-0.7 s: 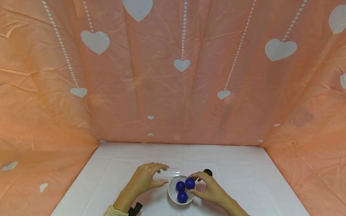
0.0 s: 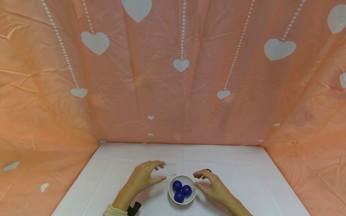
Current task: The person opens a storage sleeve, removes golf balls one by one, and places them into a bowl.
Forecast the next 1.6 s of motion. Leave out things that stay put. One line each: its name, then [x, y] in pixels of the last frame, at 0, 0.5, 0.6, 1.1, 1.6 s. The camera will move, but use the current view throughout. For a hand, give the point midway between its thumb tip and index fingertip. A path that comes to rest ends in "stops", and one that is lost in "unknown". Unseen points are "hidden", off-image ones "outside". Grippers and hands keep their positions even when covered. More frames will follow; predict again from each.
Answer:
clear plastic storage sleeve: [164, 170] [161, 168] [161, 167] [157, 166] [157, 169]
left hand: [164, 172] [160, 170] [159, 169] [156, 167] [156, 169]
right hand: [192, 180] [200, 177] [202, 177] [212, 173] [218, 172]

